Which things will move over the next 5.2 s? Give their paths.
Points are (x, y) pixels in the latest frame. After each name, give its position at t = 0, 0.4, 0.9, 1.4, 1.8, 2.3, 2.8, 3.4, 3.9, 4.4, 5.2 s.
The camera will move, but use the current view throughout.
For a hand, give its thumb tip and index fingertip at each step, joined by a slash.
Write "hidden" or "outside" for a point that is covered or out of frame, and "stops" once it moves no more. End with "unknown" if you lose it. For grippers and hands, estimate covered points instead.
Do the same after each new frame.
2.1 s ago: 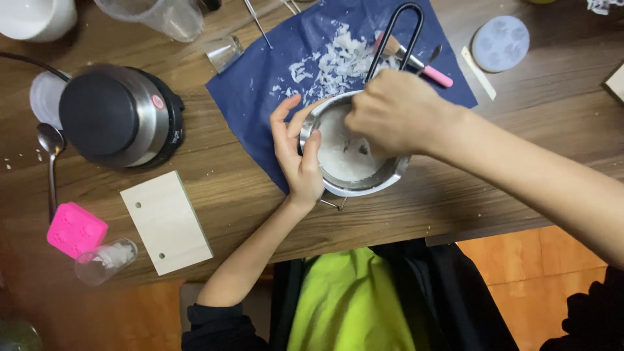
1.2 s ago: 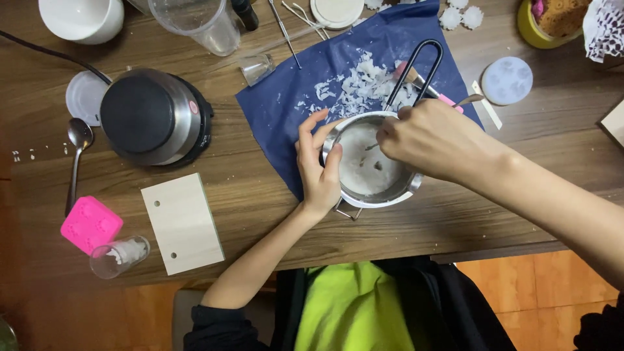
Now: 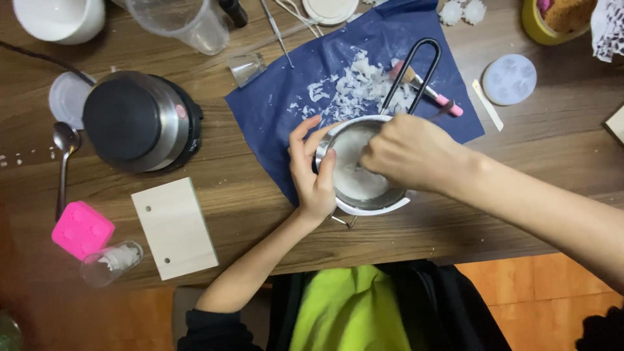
thin metal stirring spoon: (402, 137) (405, 131) (394, 125) (411, 115) (413, 110) (387, 169) (421, 123) (422, 112) (436, 132) (408, 150) (421, 131)
right hand: (387, 153)/(392, 165) (405, 138)/(402, 147) (382, 140)/(384, 141) (383, 131)/(392, 147) (374, 124)/(393, 142) (365, 160)/(375, 169) (399, 135)/(400, 147) (400, 131)/(403, 141) (396, 137)/(402, 149) (387, 154)/(395, 165) (393, 149)/(396, 155)

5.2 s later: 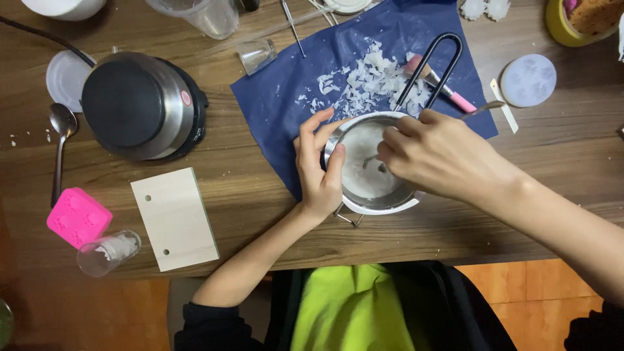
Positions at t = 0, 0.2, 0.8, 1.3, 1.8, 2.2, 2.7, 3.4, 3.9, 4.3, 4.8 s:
thin metal stirring spoon: (434, 131) (434, 126) (441, 120) (441, 128) (459, 132) (444, 128) (448, 120) (452, 137) (453, 136) (448, 143) (459, 166)
right hand: (404, 148)/(407, 155) (399, 146)/(404, 153) (408, 144)/(415, 146) (411, 151)/(407, 146) (421, 143)/(416, 149) (405, 139)/(405, 146) (416, 130)/(414, 144) (421, 151)/(417, 157) (417, 144)/(410, 148) (409, 152)/(410, 161) (418, 165)/(415, 175)

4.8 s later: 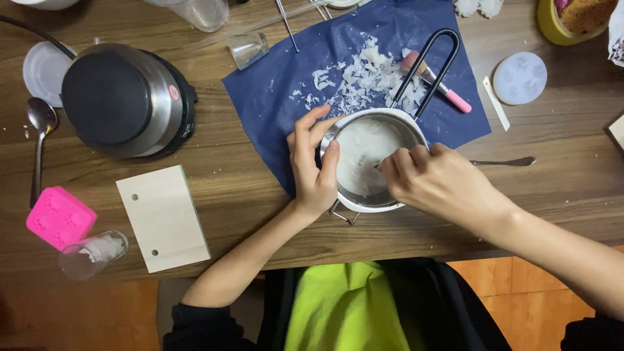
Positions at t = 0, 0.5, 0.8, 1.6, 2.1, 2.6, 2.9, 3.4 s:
thin metal stirring spoon: (453, 164) (450, 182) (446, 186) (425, 187) (426, 187) (414, 200) (411, 199) (451, 184)
right hand: (412, 163)/(410, 173) (423, 175)/(415, 179) (453, 182)/(409, 159) (476, 197)/(407, 175) (473, 201)/(409, 174) (451, 222)/(404, 185) (439, 221)/(396, 182) (486, 210)/(439, 166)

